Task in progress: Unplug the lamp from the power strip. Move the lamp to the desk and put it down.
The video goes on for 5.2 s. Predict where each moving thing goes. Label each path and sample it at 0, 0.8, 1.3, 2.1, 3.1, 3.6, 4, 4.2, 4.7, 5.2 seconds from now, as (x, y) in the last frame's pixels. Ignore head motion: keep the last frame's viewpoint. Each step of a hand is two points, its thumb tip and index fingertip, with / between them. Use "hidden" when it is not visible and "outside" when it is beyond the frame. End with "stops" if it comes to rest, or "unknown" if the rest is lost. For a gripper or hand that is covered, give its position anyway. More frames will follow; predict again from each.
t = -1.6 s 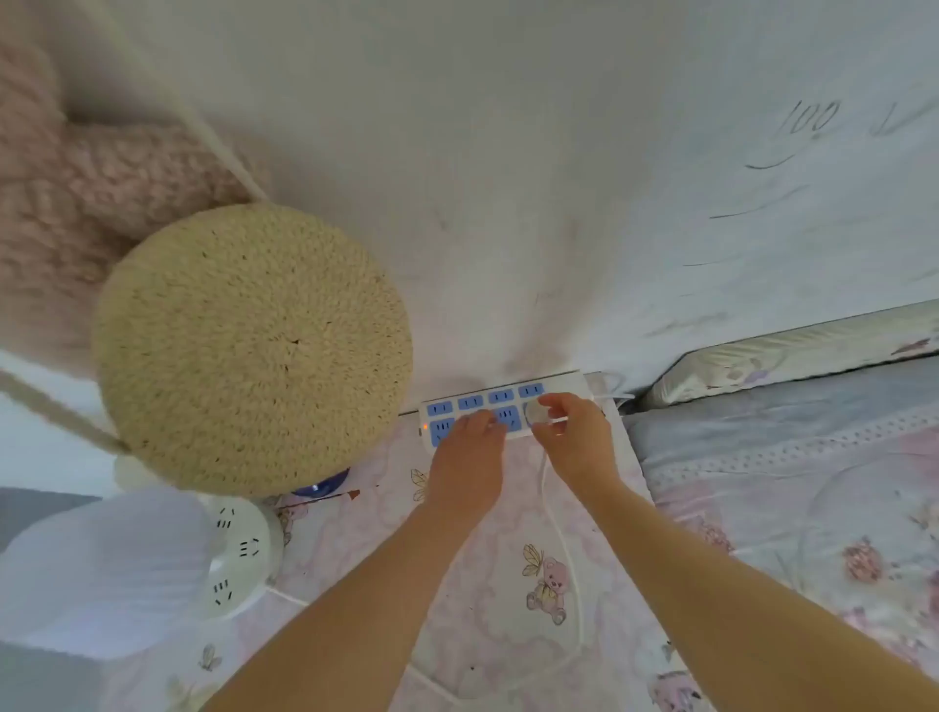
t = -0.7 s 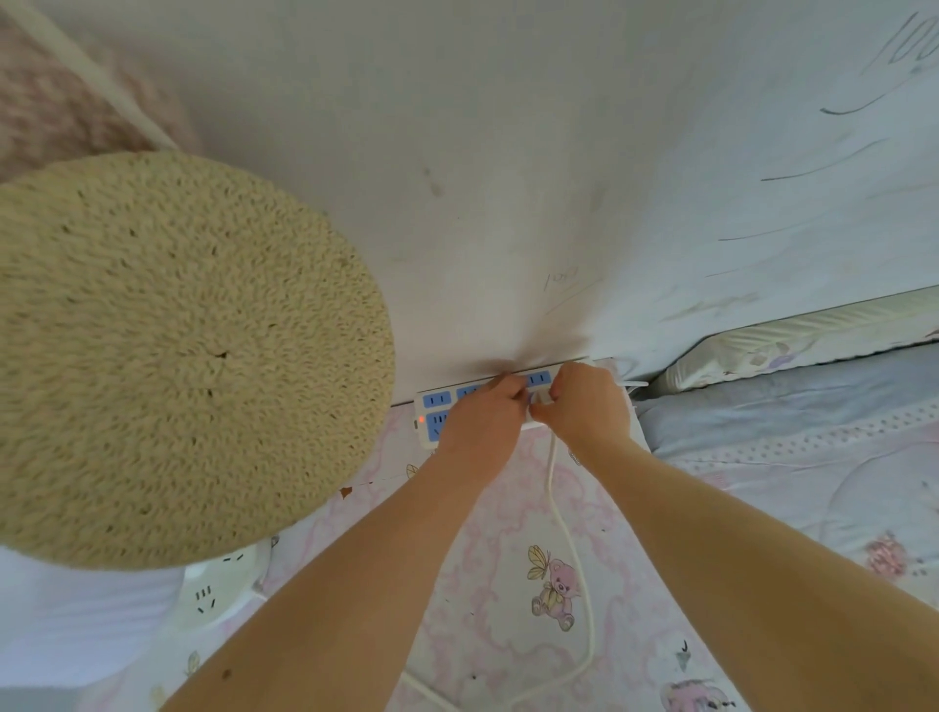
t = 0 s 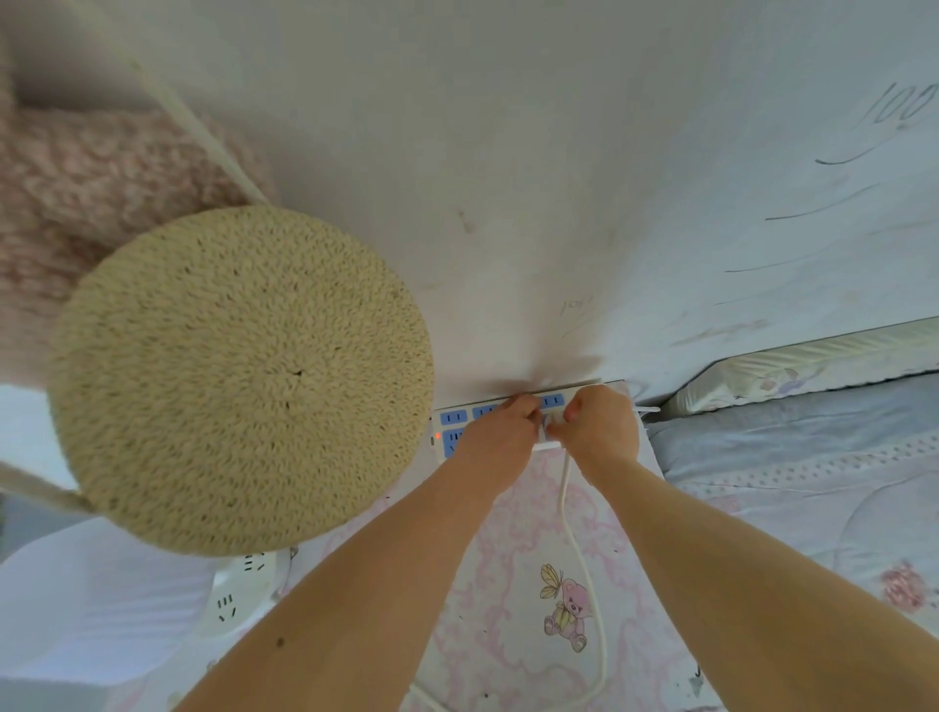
white table lamp with pleated shade: (132, 602) (132, 602) (132, 602) (132, 602) (119, 609) (125, 606) (104, 655) outside outside hidden
white lamp plug with cord: (555, 423) (601, 412) (593, 466) (434, 551) (125, 516) (123, 515) (113, 549) (30, 614) outside hidden
left hand: (520, 428)/(533, 403) (506, 436)/(533, 402) (498, 467)/(529, 420) (311, 608)/(342, 537) outside (10, 593)/(34, 561) outside outside outside unknown
right hand: (552, 426)/(563, 425) (607, 415)/(623, 413) (587, 456)/(602, 462) (430, 581)/(425, 539) (98, 529)/(144, 512) (116, 568)/(129, 532) (109, 600)/(118, 560) (35, 658)/(20, 630) outside unknown

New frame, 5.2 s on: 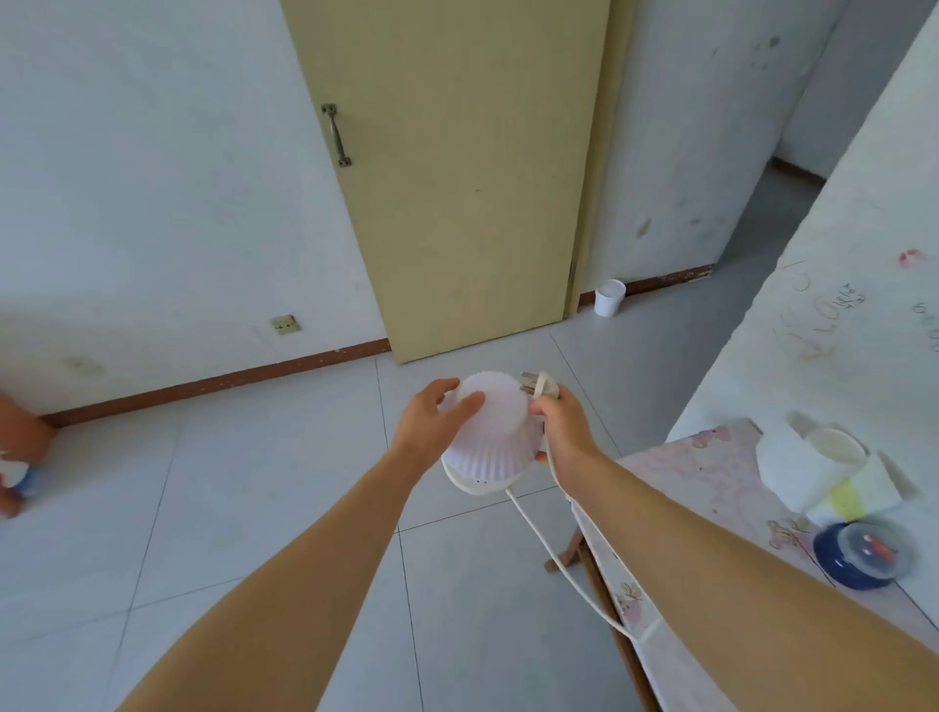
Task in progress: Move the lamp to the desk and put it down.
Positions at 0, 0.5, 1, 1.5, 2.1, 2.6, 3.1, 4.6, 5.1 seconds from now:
white table lamp with pleated shade: (491, 433) (309, 455) (100, 474) (3, 445) outside outside outside outside outside
white lamp plug with cord: (544, 386) (340, 397) (106, 407) outside outside outside outside outside outside
left hand: (484, 392)/(463, 380) (266, 417)/(261, 408) (7, 442)/(17, 437) outside outside outside outside outside outside
right hand: (531, 412)/(520, 386) (329, 423)/(325, 399) (94, 433)/(90, 414) outside outside outside outside outside outside

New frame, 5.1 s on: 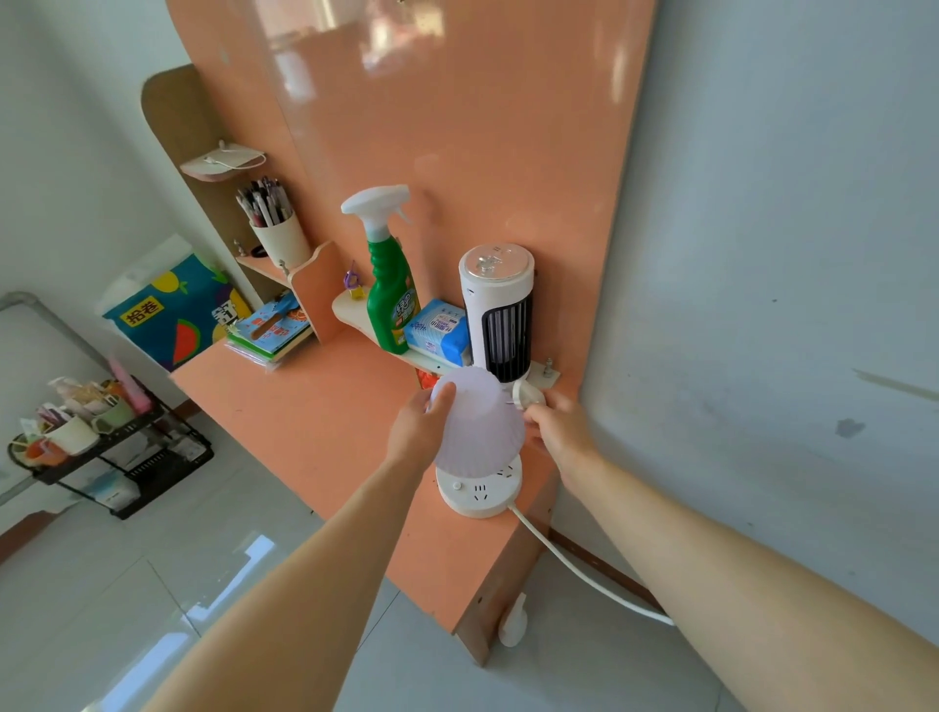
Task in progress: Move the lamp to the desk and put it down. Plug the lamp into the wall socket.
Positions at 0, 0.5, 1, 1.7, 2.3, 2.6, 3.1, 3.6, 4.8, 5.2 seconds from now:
white table lamp with pleated shade: (478, 440) (496, 451) (475, 447) stops
white lamp plug with cord: (527, 395) (587, 423) (718, 514) (765, 608) (681, 599) (665, 591) (657, 585) (661, 583) (664, 581) (668, 578)
left hand: (446, 382)/(449, 397) (487, 403)/(495, 374) (680, 528)/(688, 512) (779, 628)/(757, 612) (678, 606)/(673, 604) (662, 589)/(656, 594) (651, 582)/(650, 585) (659, 585)/(655, 588) (667, 580)/(660, 590) (668, 577)/(661, 583)
right hand: (527, 417)/(514, 408) (595, 418)/(589, 418) (712, 512)/(724, 515) (771, 620)/(781, 615) (692, 619)/(687, 601) (670, 609)/(672, 592) (657, 593)/(659, 593) (663, 592)/(669, 592) (666, 611)/(666, 593) (669, 614)/(668, 589)

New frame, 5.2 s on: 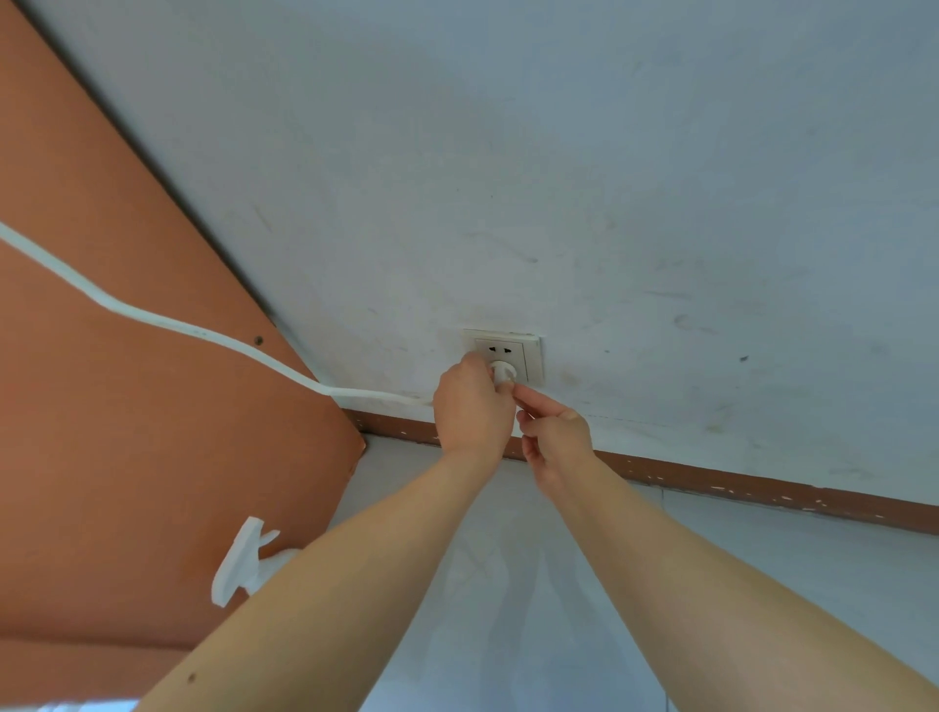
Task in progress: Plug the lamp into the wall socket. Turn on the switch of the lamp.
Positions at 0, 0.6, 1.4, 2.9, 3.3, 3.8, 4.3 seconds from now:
left hand: (496, 366)/(488, 384) (498, 371)/(495, 386) (464, 343)/(466, 354) outside unknown
right hand: (522, 437)/(506, 391) (529, 439)/(510, 385) (508, 339)/(490, 337) outside unknown

